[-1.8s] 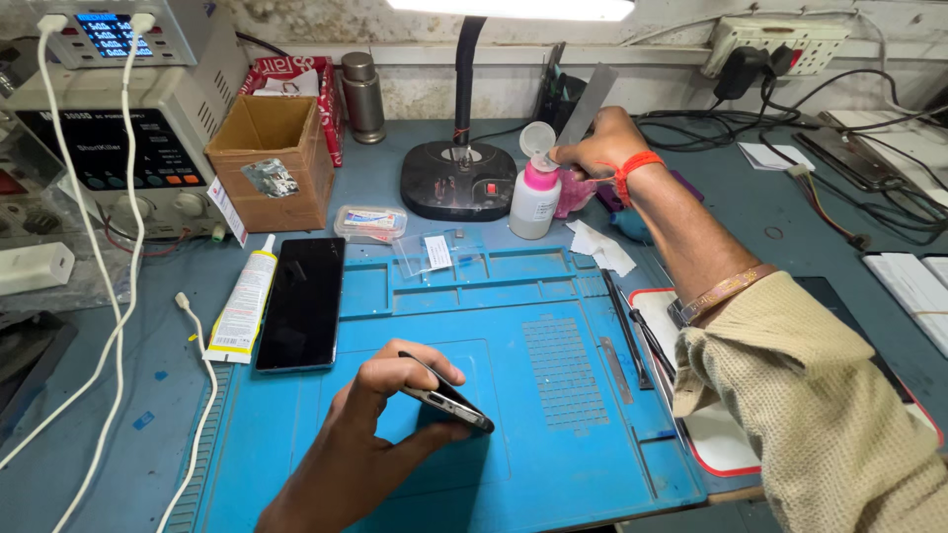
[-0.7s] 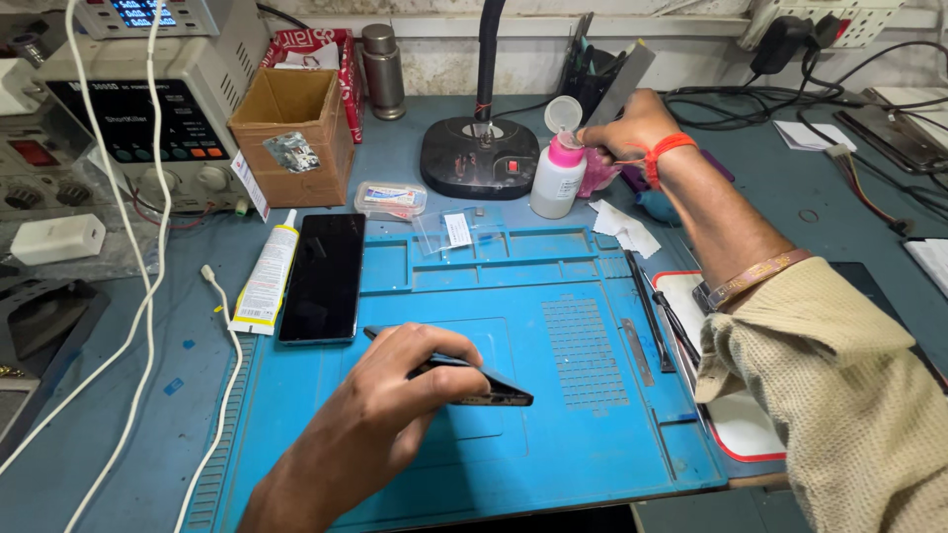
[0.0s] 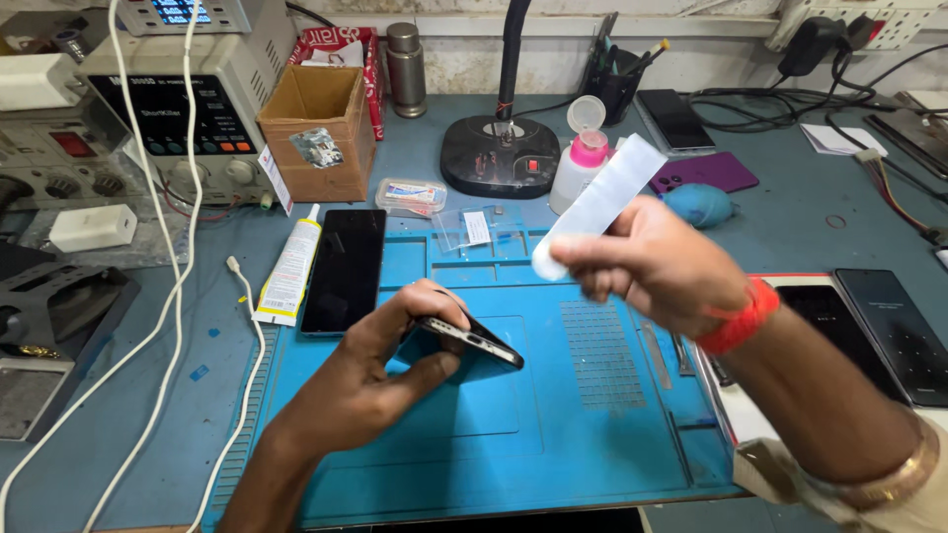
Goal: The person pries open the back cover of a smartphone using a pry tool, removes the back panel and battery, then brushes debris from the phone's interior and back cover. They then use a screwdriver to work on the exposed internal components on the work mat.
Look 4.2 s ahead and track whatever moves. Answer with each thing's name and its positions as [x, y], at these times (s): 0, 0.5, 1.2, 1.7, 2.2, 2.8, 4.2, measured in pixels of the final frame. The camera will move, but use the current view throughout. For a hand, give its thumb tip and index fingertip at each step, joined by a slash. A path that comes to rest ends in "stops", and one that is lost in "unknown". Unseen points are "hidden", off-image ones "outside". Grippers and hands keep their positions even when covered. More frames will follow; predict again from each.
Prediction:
smartphone with teal back cover: [461, 348] [462, 345] [467, 337] [474, 337] [466, 329] [419, 348] [413, 356]
flat metal pry tool: [600, 204] [575, 247] [564, 247] [552, 261] [598, 294] [612, 332] [588, 384]
left hand: [459, 372]/[461, 333] [455, 365]/[460, 324] [478, 347]/[468, 318] [490, 344]/[478, 313] [477, 333]/[464, 307] [434, 346]/[409, 331] [413, 358]/[422, 355]
right hand: [570, 251]/[566, 259] [518, 317]/[519, 323] [524, 335]/[525, 316] [523, 339]/[539, 324] [526, 338]/[522, 324] [514, 346]/[517, 332] [483, 392]/[487, 378]

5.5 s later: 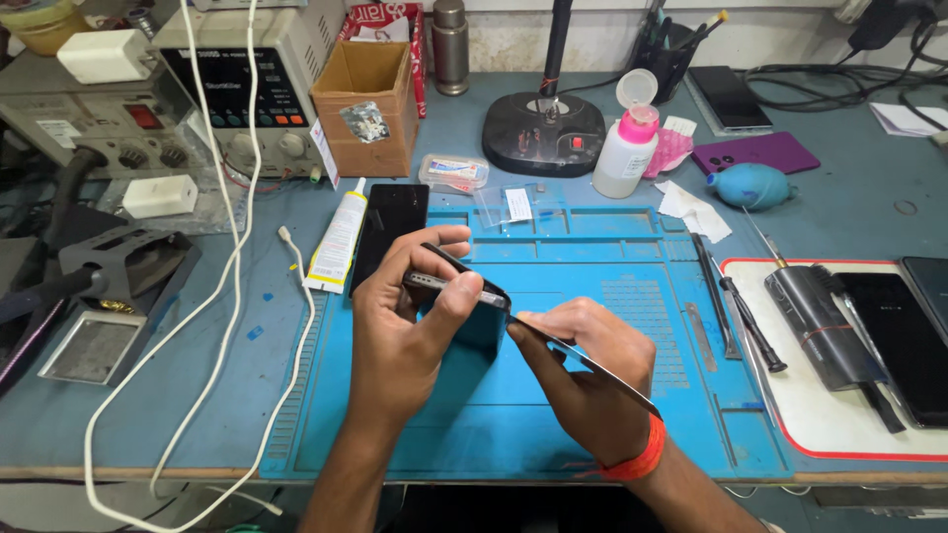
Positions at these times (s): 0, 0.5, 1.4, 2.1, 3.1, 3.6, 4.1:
flat metal pry tool: [584, 361] [579, 371] [555, 390] [558, 372] [543, 375] [545, 389] [544, 381]
left hand: [474, 283]/[464, 289] [461, 280]/[458, 278] [438, 288]/[445, 273] [437, 289]/[453, 263] [438, 282]/[454, 257] [436, 283]/[451, 257] [427, 292]/[446, 261]
right hand: [514, 330]/[529, 318] [508, 323]/[521, 316] [487, 335]/[503, 324] [487, 340]/[498, 328] [497, 349]/[505, 339] [488, 345]/[495, 333] [483, 344]/[493, 333]

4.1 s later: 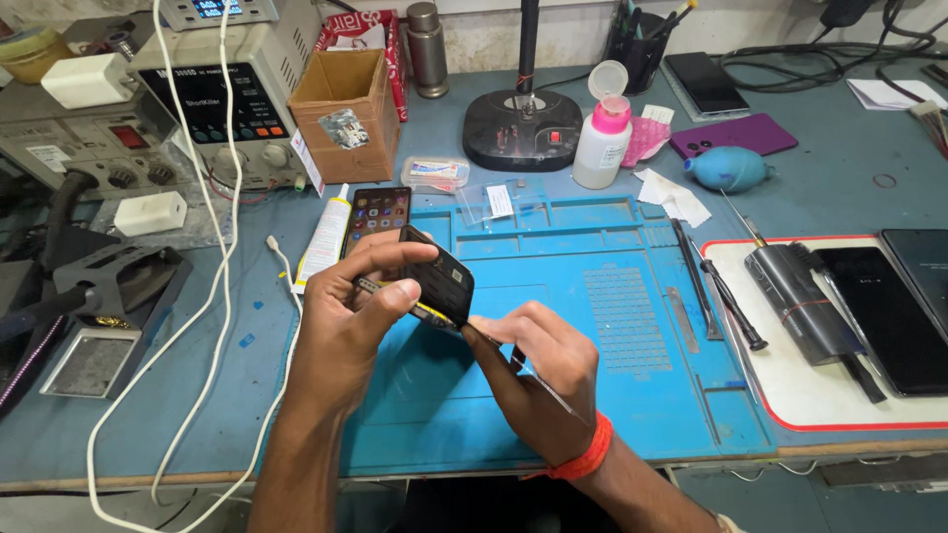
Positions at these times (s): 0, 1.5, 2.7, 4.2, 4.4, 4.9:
smartphone with teal back cover: [432, 287] [431, 302] [445, 305] [465, 272] stops
flat metal pry tool: [526, 370] [541, 351] [593, 264] stops
left hand: [410, 291]/[428, 259] [410, 287]/[413, 273] [422, 274]/[438, 253] [492, 303]/[444, 232] stops
right hand: [469, 338]/[477, 327] [498, 334]/[505, 328] [469, 355]/[463, 305] [507, 295]/[505, 290] stops

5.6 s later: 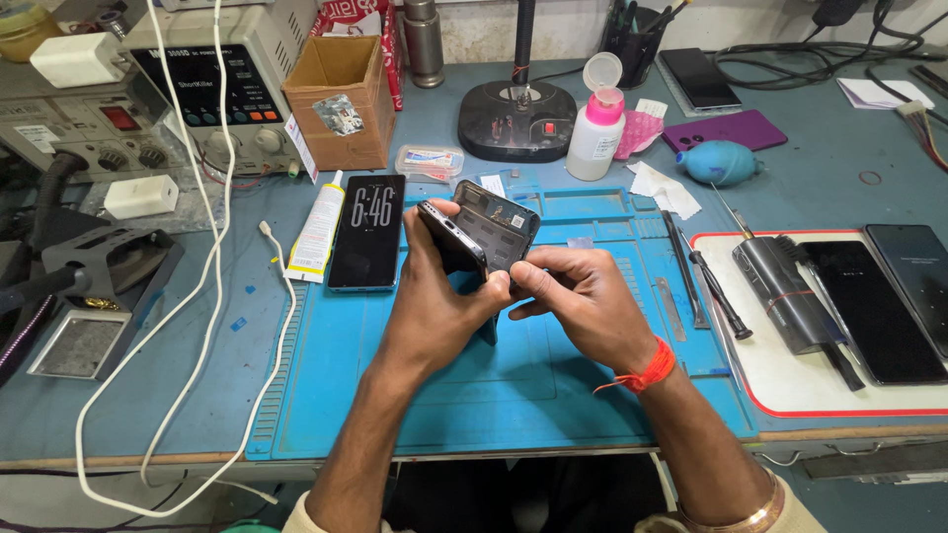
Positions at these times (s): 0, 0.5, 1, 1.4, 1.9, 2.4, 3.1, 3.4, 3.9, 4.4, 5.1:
smartphone with teal back cover: [477, 246] [478, 247] [481, 246] [482, 246] [451, 261] [445, 260] [432, 260] [445, 261] [440, 257] [441, 251] [435, 250]
flat metal pry tool: [581, 244] [581, 244] [581, 244] [581, 244] [581, 244] [581, 244] [588, 270] [601, 289] [585, 254] [549, 317] [562, 349]
left hand: [503, 280]/[454, 211] [504, 279]/[454, 209] [508, 280]/[459, 210] [508, 281]/[459, 211] [472, 296]/[389, 197] [474, 299]/[388, 187] [465, 279]/[401, 211] [480, 286]/[416, 218] [475, 277]/[413, 221] [476, 270]/[416, 221] [470, 267]/[417, 224]
right hand: [520, 269]/[503, 279] [527, 262]/[505, 275] [534, 261]/[507, 278] [533, 264]/[506, 279] [493, 277]/[481, 290] [490, 269]/[482, 277] [578, 277]/[610, 260] [588, 289]/[604, 264] [575, 256]/[573, 250] [534, 318]/[539, 298] [536, 332]/[531, 306]

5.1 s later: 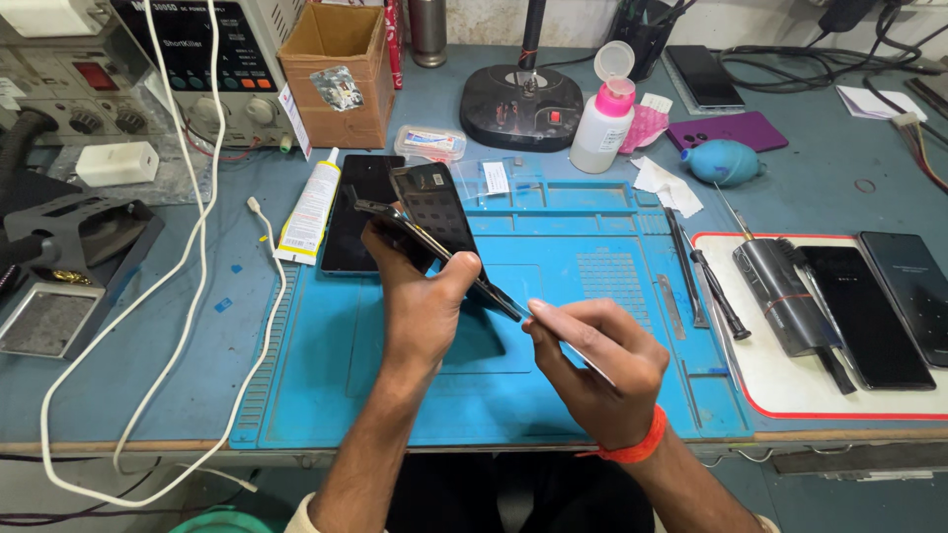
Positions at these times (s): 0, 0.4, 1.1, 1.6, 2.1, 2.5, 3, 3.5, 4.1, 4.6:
smartphone with teal back cover: [432, 237] [428, 237] [430, 256] [433, 256] [429, 257] [429, 256] [430, 255] [428, 254] [420, 240] [420, 241]
flat metal pry tool: [570, 345] [557, 305] [681, 58] [669, 66] [665, 43] [662, 36] [645, 35] [655, 100] [557, 319] [548, 333]
left hand: [468, 256]/[414, 209] [464, 259]/[409, 208] [467, 276]/[404, 218] [467, 280]/[403, 220] [469, 285]/[402, 223] [468, 279]/[403, 219] [468, 281]/[404, 219] [467, 277]/[405, 221] [459, 263]/[396, 220] [461, 264]/[398, 218]
right hand: [535, 325]/[533, 299] [526, 307]/[532, 273] [661, 60]/[664, 63] [629, 79]/[642, 84] [618, 88]/[645, 72] [613, 86]/[632, 52] [615, 68]/[644, 56] [628, 92]/[644, 83] [503, 301]/[523, 289] [502, 307]/[518, 295]

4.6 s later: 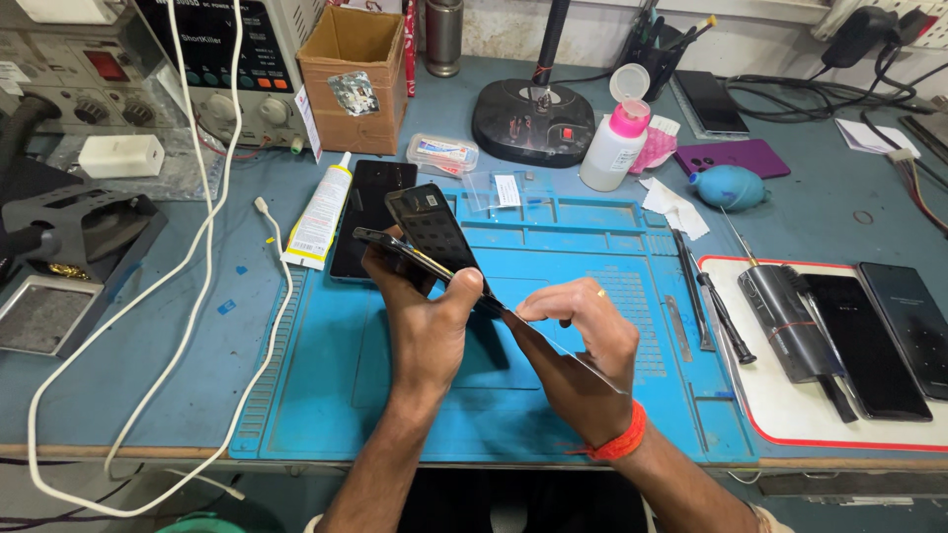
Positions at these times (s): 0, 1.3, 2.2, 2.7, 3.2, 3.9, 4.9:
smartphone with teal back cover: [428, 250] [444, 254] [449, 253] [438, 256] [440, 254] [463, 275] [473, 288]
flat metal pry tool: [561, 351] [558, 375] [571, 386] [586, 382] [572, 384] [635, 306] [639, 309]
left hand: [470, 275]/[407, 226] [489, 278]/[422, 224] [489, 279]/[417, 219] [477, 281]/[356, 203] [474, 280]/[343, 195] [463, 268]/[436, 191] [445, 274]/[462, 247]
right hand: [510, 321]/[528, 310] [520, 339]/[535, 334] [534, 355]/[552, 348] [542, 351]/[564, 350] [529, 357]/[546, 351] [589, 329]/[589, 326] [603, 313]/[598, 279]

